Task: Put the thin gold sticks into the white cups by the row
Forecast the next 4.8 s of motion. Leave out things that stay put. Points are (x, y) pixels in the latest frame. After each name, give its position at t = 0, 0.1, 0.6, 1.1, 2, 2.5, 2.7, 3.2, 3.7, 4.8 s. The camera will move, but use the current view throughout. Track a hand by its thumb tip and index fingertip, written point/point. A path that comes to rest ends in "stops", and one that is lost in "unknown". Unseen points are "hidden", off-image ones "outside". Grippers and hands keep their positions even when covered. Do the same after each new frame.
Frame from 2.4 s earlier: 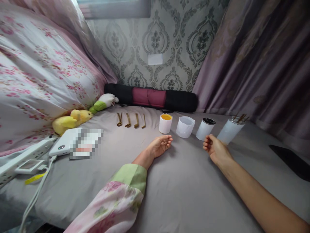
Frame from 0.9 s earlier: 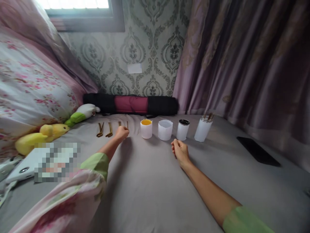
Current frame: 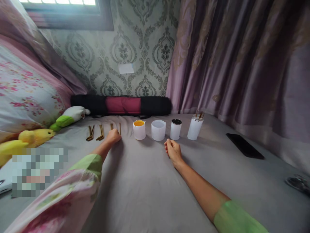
left hand: (119, 137)/(120, 137) (119, 137)/(120, 137) (118, 137)/(119, 135) (119, 136)/(119, 134) (119, 136)/(118, 133) (119, 134)/(120, 133) (121, 133)/(122, 132) (128, 133)/(127, 132) (131, 137)/(131, 134) (136, 138)/(137, 137)

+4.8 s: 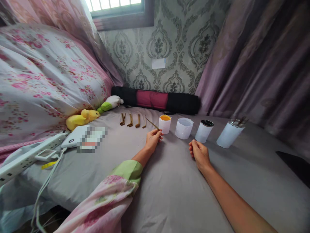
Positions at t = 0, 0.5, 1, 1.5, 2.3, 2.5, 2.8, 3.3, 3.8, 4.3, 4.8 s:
thin gold stick: (153, 124) (155, 119) (166, 117) (178, 120) (185, 133) (187, 134) (188, 137) (188, 141) stops
left hand: (162, 132)/(163, 131) (163, 133)/(165, 131) (167, 136)/(170, 134) (168, 138)/(171, 137) (170, 142)/(173, 141) (170, 143)/(173, 141) (170, 144)/(173, 142) (171, 145)/(173, 144) (171, 145)/(173, 145) (170, 144)/(174, 142) (172, 145)/(175, 142)

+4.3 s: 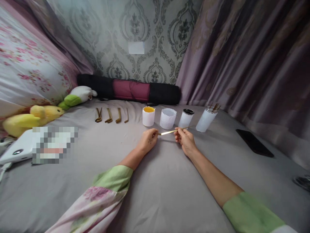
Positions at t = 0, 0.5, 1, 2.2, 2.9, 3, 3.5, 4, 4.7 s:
thin gold stick: (173, 131) (174, 131) (175, 131) (202, 121) (241, 97) (240, 97) (232, 100) (224, 104) (215, 109)
right hand: (178, 128)/(176, 130) (179, 128)/(177, 129) (181, 128)/(178, 129) (227, 112)/(223, 115) (285, 80)/(274, 83) (283, 78)/(271, 82) (258, 83)/(250, 86) unknown

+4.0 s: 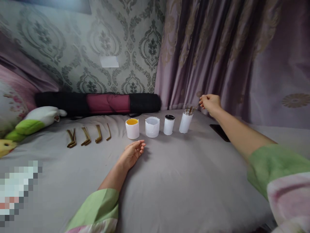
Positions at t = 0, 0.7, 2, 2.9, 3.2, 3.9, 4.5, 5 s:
thin gold stick: (196, 107) (190, 111) (190, 111) (190, 110) hidden hidden hidden hidden

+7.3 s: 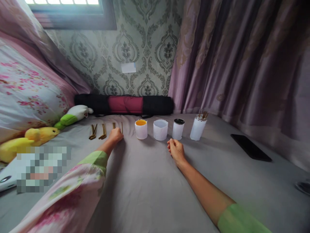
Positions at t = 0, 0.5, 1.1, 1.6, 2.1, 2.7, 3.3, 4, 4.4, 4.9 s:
thin gold stick: hidden hidden hidden hidden (118, 126) (124, 130) (127, 133) (127, 130) (132, 123) (149, 122)
left hand: (121, 136)/(121, 135) (121, 136)/(121, 135) (121, 135)/(121, 135) (121, 135)/(121, 134) (123, 133)/(123, 132) (128, 134)/(128, 132) (134, 137)/(134, 136) (138, 138)/(140, 139) (142, 141)/(144, 138) (145, 143)/(148, 141)

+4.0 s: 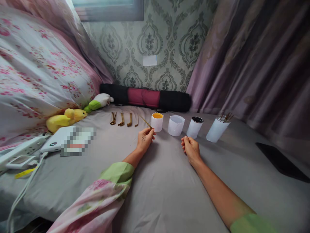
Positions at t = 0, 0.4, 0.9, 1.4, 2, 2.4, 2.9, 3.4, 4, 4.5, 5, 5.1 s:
thin gold stick: (145, 121) (151, 115) (167, 116) (178, 129) (181, 134) (180, 138) stops
left hand: (155, 130)/(156, 131) (158, 133)/(160, 131) (161, 136)/(164, 134) (164, 139)/(167, 137) (165, 141)/(167, 139) (165, 142)/(167, 141) (165, 143)/(167, 141) (165, 140)/(167, 137) (166, 137)/(167, 138) (168, 140)/(169, 140) stops

